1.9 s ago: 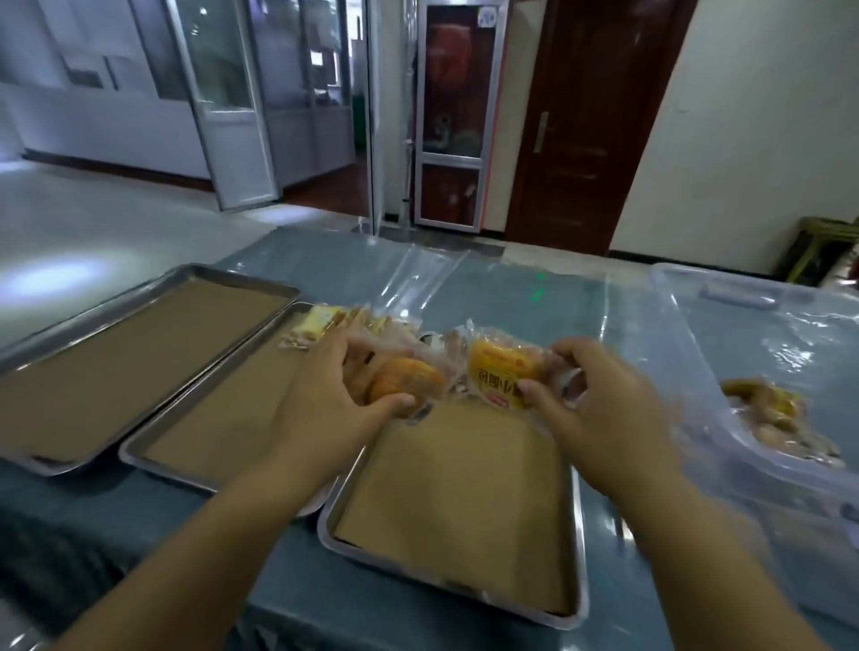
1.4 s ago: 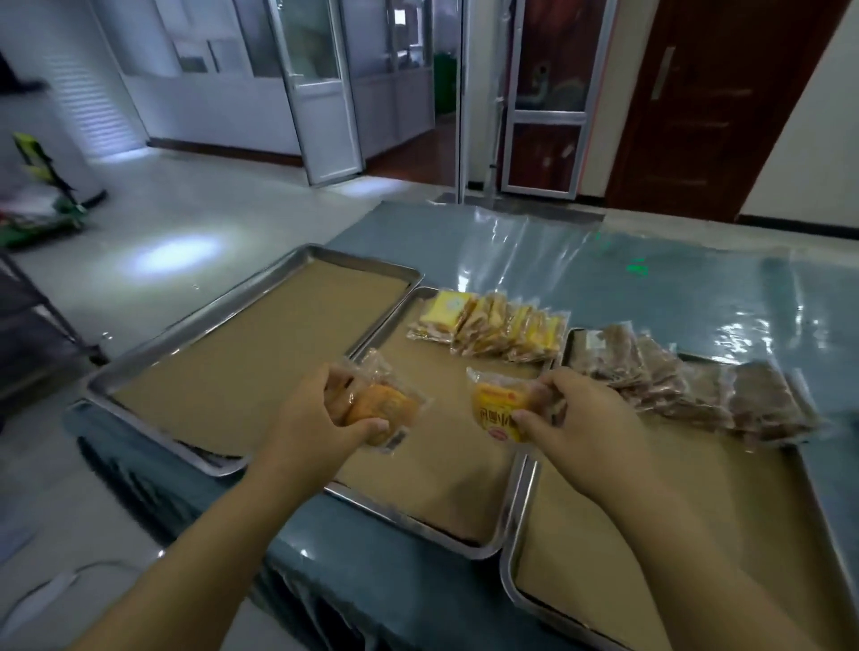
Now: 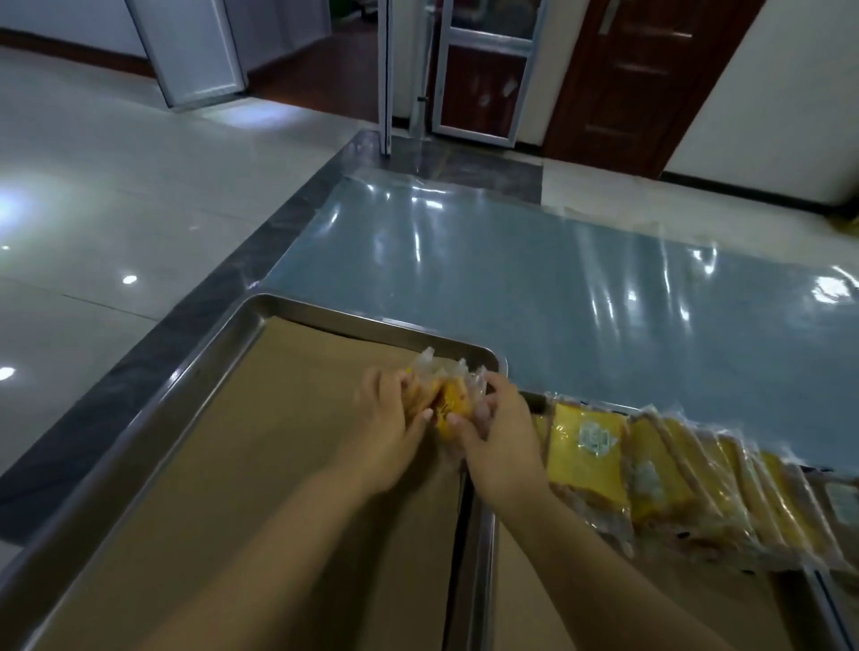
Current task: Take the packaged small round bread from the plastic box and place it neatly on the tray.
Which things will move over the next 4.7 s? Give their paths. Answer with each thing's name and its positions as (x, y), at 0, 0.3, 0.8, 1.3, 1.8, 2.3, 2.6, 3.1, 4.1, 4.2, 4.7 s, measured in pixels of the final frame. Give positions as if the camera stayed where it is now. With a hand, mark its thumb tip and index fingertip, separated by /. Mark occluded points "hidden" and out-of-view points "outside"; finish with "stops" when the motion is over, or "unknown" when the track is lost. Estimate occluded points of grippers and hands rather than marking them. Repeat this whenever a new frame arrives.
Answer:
bunch of wrapped small round breads: (420, 391) (420, 410) (426, 369) (420, 373) stops
bunch of wrapped small round breads: (458, 401) (459, 429) (465, 389) (469, 398) stops
left hand: (432, 412)/(416, 384) (423, 466)/(419, 415) (408, 408)/(418, 368) (434, 464)/(440, 410) outside outside outside unknown
right hand: (452, 415)/(475, 374) (444, 471)/(445, 418) (461, 407)/(472, 376) (522, 451)/(529, 412) outside outside outside unknown

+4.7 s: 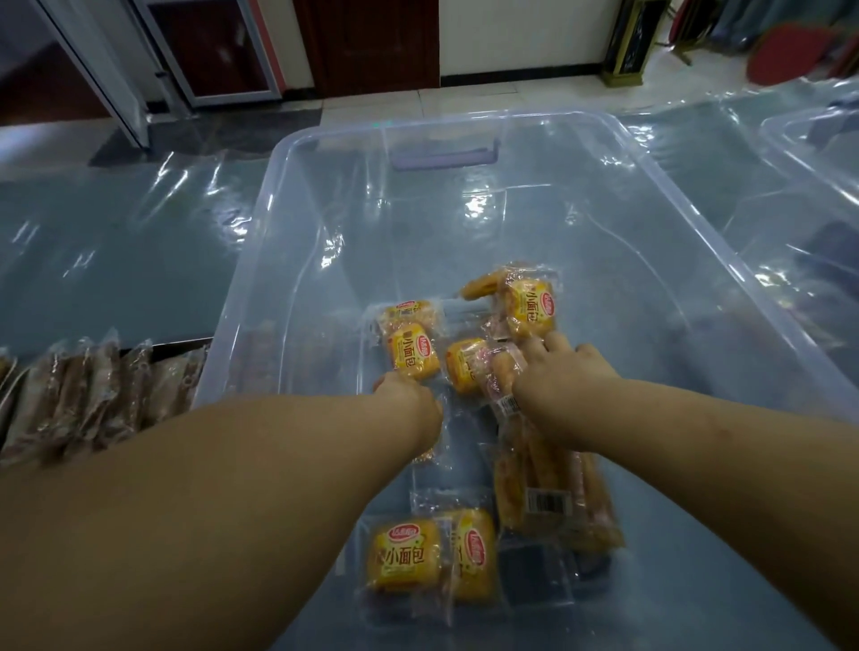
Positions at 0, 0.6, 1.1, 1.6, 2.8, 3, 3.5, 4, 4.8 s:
bunch of wrapped small round breads: (416, 387) (433, 361) (426, 356) (413, 330) hidden hidden outside outside outside
bunch of wrapped small round breads: (534, 463) (529, 426) (528, 429) (526, 406) hidden outside outside outside outside
left hand: (409, 427)/(421, 405) (410, 365)/(431, 338) (418, 383)/(423, 314) (411, 360)/(410, 291) unknown
right hand: (540, 410)/(519, 367) (522, 392)/(491, 360) (506, 384)/(483, 353) (505, 354)/(499, 353) unknown

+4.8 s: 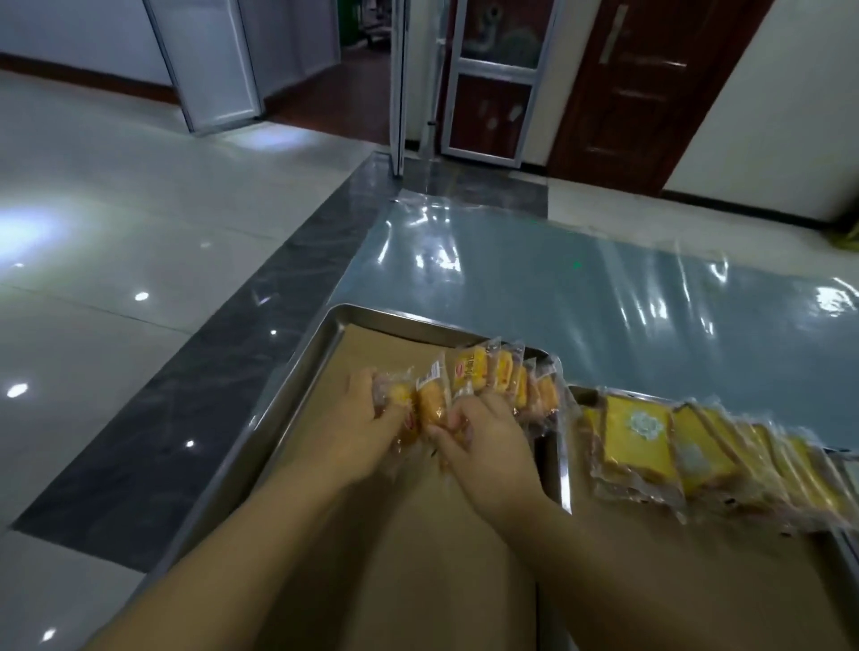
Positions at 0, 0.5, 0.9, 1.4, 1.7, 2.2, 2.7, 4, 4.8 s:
bunch of wrapped small round breads: (396, 407) (402, 344) (410, 352) (406, 347) stops
bunch of wrapped small round breads: (439, 401) (436, 355) (445, 362) (443, 371) stops
left hand: (406, 397)/(392, 381) (414, 344)/(407, 330) (414, 362)/(411, 322) (404, 377)/(408, 338) (426, 435)/(429, 390) outside/(698, 607) outside outside outside
right hand: (427, 429)/(443, 433) (425, 381)/(425, 370) (443, 390)/(442, 363) (460, 383)/(454, 354) (516, 440)/(513, 405) outside outside outside outside

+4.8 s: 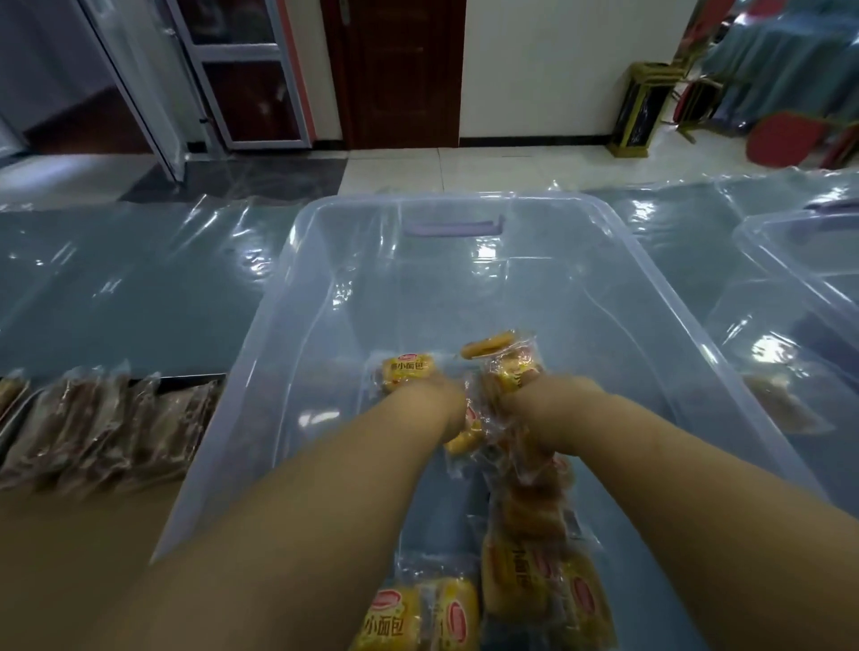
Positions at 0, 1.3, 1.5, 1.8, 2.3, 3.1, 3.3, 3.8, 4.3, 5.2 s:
bunch of wrapped small round breads: (454, 419) (425, 409) (427, 415) (424, 428) (407, 342) hidden hidden outside outside outside
bunch of wrapped small round breads: (517, 383) (510, 391) (506, 399) (511, 410) (501, 387) hidden hidden outside outside outside
left hand: (444, 420)/(444, 411) (419, 411)/(405, 366) (431, 424)/(407, 371) (430, 437)/(411, 388) (419, 359)/(383, 298) unknown
right hand: (512, 422)/(505, 403) (516, 386)/(501, 348) (509, 394)/(491, 350) (509, 393)/(508, 365) (497, 339)/(540, 320) unknown

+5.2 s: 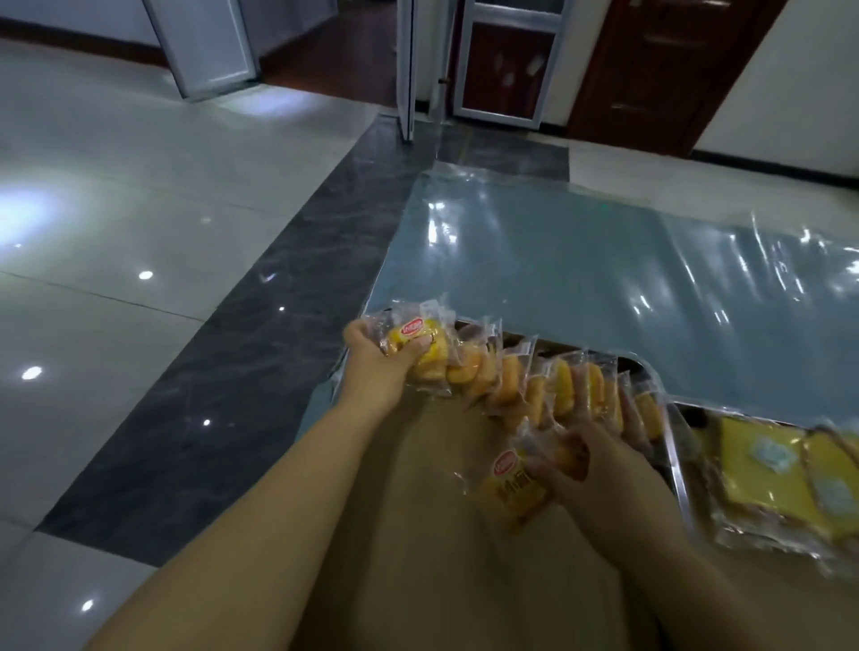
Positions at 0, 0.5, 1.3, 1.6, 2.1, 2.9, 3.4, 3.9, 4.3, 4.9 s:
bunch of wrapped small round breads: (528, 475) (514, 471) (617, 498) stops
left hand: (423, 338)/(376, 320) (419, 343)/(400, 334) (491, 444)/(476, 410) (521, 508)/(507, 479) outside outside outside unknown
right hand: (528, 460)/(549, 442) (510, 454)/(536, 436) (615, 477)/(638, 401) (668, 494)/(693, 441) outside unknown

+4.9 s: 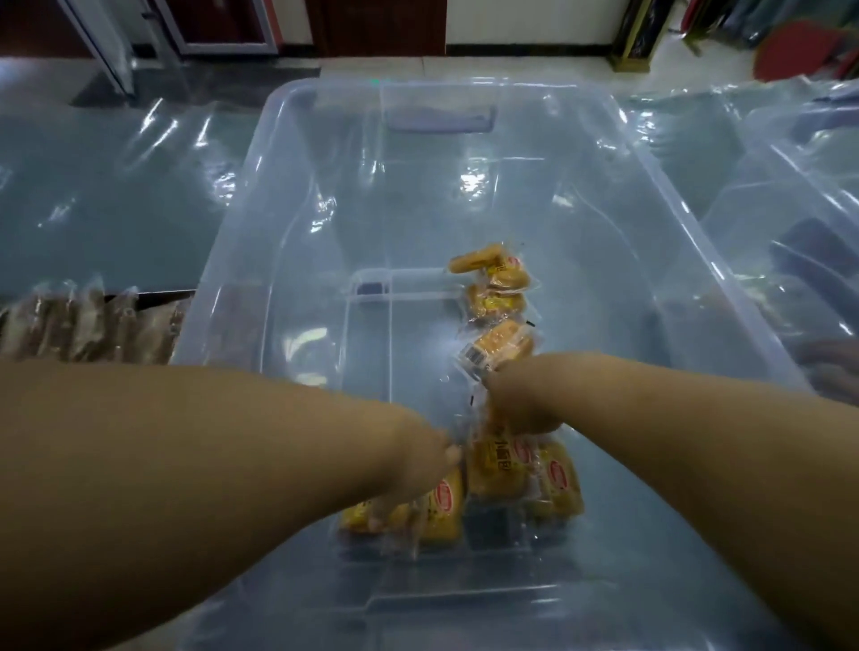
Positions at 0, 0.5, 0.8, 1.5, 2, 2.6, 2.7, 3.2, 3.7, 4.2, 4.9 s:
bunch of wrapped small round breads: (405, 507) (400, 502) (397, 489) (386, 315) hidden hidden hidden outside outside outside outside
bunch of wrapped small round breads: (501, 454) (517, 492) (513, 496) (515, 314) outside hidden outside outside outside outside outside
left hand: (383, 503)/(452, 455) (397, 516)/(426, 462) (407, 497)/(427, 439) (408, 353)/(397, 265) unknown
right hand: (508, 419)/(497, 402) (515, 466)/(509, 434) (513, 488)/(492, 438) (500, 341)/(500, 290) (3, 330)/outside unknown

